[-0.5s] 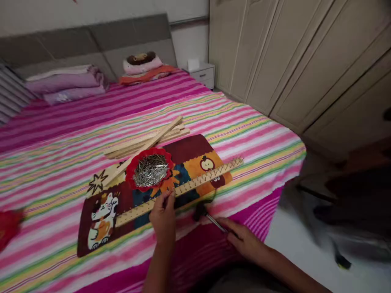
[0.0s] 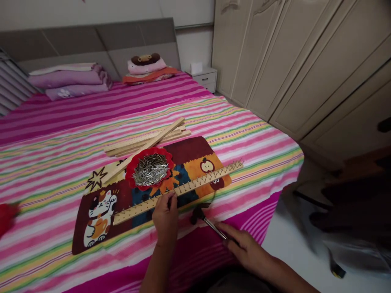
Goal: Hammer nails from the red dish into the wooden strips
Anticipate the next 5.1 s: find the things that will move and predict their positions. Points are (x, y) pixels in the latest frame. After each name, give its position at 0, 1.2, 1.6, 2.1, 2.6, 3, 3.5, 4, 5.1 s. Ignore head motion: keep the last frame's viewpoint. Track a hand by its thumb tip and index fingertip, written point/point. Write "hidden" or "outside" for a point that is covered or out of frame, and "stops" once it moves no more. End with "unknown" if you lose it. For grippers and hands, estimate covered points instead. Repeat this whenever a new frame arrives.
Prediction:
small steel nail: hidden hidden hidden hidden (153, 171) (163, 192) (166, 196) (168, 194) hidden
left hand: (175, 195)/(175, 194) (168, 194)/(168, 192) (160, 170)/(159, 173) (158, 169)/(157, 174) (153, 168)/(152, 171) (163, 193)/(161, 193) (167, 196)/(166, 195) (169, 197)/(169, 195) (152, 190)/(152, 187)

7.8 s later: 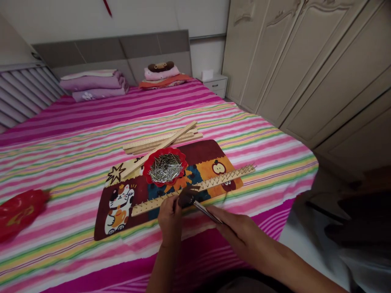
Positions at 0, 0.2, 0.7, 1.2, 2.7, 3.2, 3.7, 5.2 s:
claw hammer with metal shaft: (206, 212) (215, 225) (220, 227) (220, 228) (222, 229) (221, 229) (221, 228) (195, 205)
small steel nail: hidden hidden hidden hidden hidden (164, 207) (170, 198) (171, 198)
left hand: (178, 199)/(179, 198) (176, 200)/(175, 197) (166, 171)/(166, 172) (162, 172)/(163, 176) (170, 247)/(172, 245) (164, 208)/(161, 207) (172, 198)/(168, 197) (173, 200)/(175, 199)
right hand: (218, 224)/(201, 206) (229, 236)/(214, 220) (230, 238)/(218, 228) (230, 238)/(217, 228) (231, 239)/(220, 227) (230, 238)/(219, 227) (230, 240)/(220, 229) (207, 218)/(193, 201)

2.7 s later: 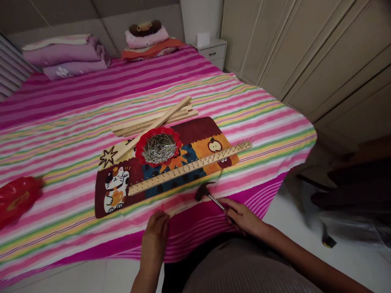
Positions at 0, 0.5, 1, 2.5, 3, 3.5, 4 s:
claw hammer with metal shaft: (216, 202) (216, 201) (215, 201) (188, 182) (204, 197) (215, 201) (214, 200)
small steel nail: hidden (159, 185) (165, 178) (166, 177) (166, 177) hidden hidden
left hand: (168, 220)/(170, 217) (159, 187)/(155, 186) (166, 177)/(163, 177) (168, 179)/(170, 178) (168, 179)/(169, 178) (162, 154)/(164, 153) (157, 153)/(160, 150)
right hand: (225, 209)/(215, 200) (223, 208)/(214, 200) (223, 210)/(215, 201) (201, 193)/(186, 178) (219, 209)/(202, 192) (225, 209)/(212, 199) (224, 208)/(212, 201)

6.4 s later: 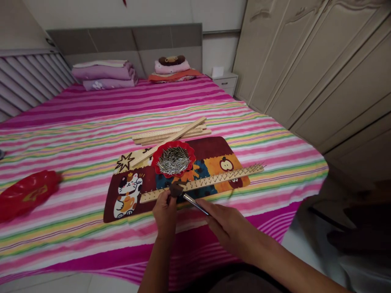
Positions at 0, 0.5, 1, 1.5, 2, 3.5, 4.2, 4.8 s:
claw hammer with metal shaft: (195, 203) (224, 221) (223, 221) (223, 221) (223, 221) (189, 204) (223, 221) (223, 221)
small steel nail: hidden hidden hidden (165, 176) (164, 193) (166, 194) hidden hidden
left hand: (174, 194)/(175, 192) (165, 177)/(166, 175) (171, 171)/(173, 173) (170, 177)/(165, 174) (166, 192)/(162, 193) (168, 195)/(169, 196) (168, 166)/(170, 165) (169, 160)/(169, 160)
right hand: (209, 218)/(193, 199) (233, 231)/(222, 221) (232, 230)/(222, 221) (232, 229)/(222, 220) (231, 230)/(222, 220) (202, 216)/(186, 201) (233, 231)/(222, 221) (232, 231)/(221, 222)

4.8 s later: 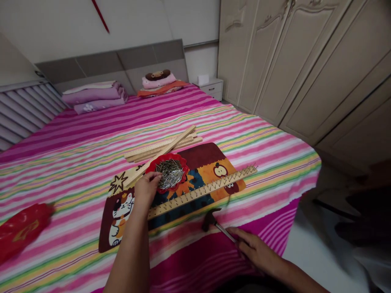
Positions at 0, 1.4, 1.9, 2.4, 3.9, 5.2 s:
claw hammer with metal shaft: (224, 231) (224, 232) (224, 232) (223, 232) (173, 218) (223, 232)
small steel nail: (161, 175) (153, 208) (153, 209) (153, 208) (158, 214) hidden
left hand: (161, 175)/(162, 174) (151, 211)/(152, 208) (151, 211)/(151, 208) (152, 211)/(153, 208) (159, 216)/(160, 212) (157, 185)/(158, 185)
right hand: (234, 242)/(223, 232) (233, 243)/(223, 232) (234, 242)/(223, 232) (233, 242)/(223, 233) (186, 229)/(170, 213) (233, 242)/(224, 232)

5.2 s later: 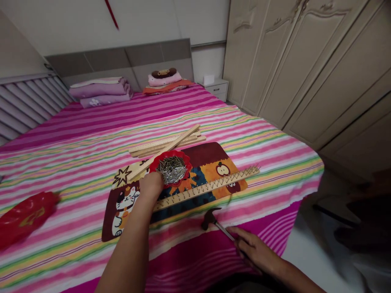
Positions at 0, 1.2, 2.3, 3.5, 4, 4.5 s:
claw hammer with metal shaft: (223, 230) (223, 230) (223, 230) (194, 227) (171, 218) (221, 230)
small steel nail: hidden (155, 183) (152, 206) (156, 206) (153, 209) hidden
left hand: (160, 180)/(161, 181) (153, 183)/(157, 181) (150, 208)/(151, 206) (157, 208)/(159, 206) (156, 211)/(160, 211) (150, 202)/(151, 199)
right hand: (233, 240)/(224, 230) (232, 238)/(224, 228) (232, 240)/(224, 229) (206, 238)/(192, 223) (185, 229)/(168, 215) (229, 239)/(219, 228)

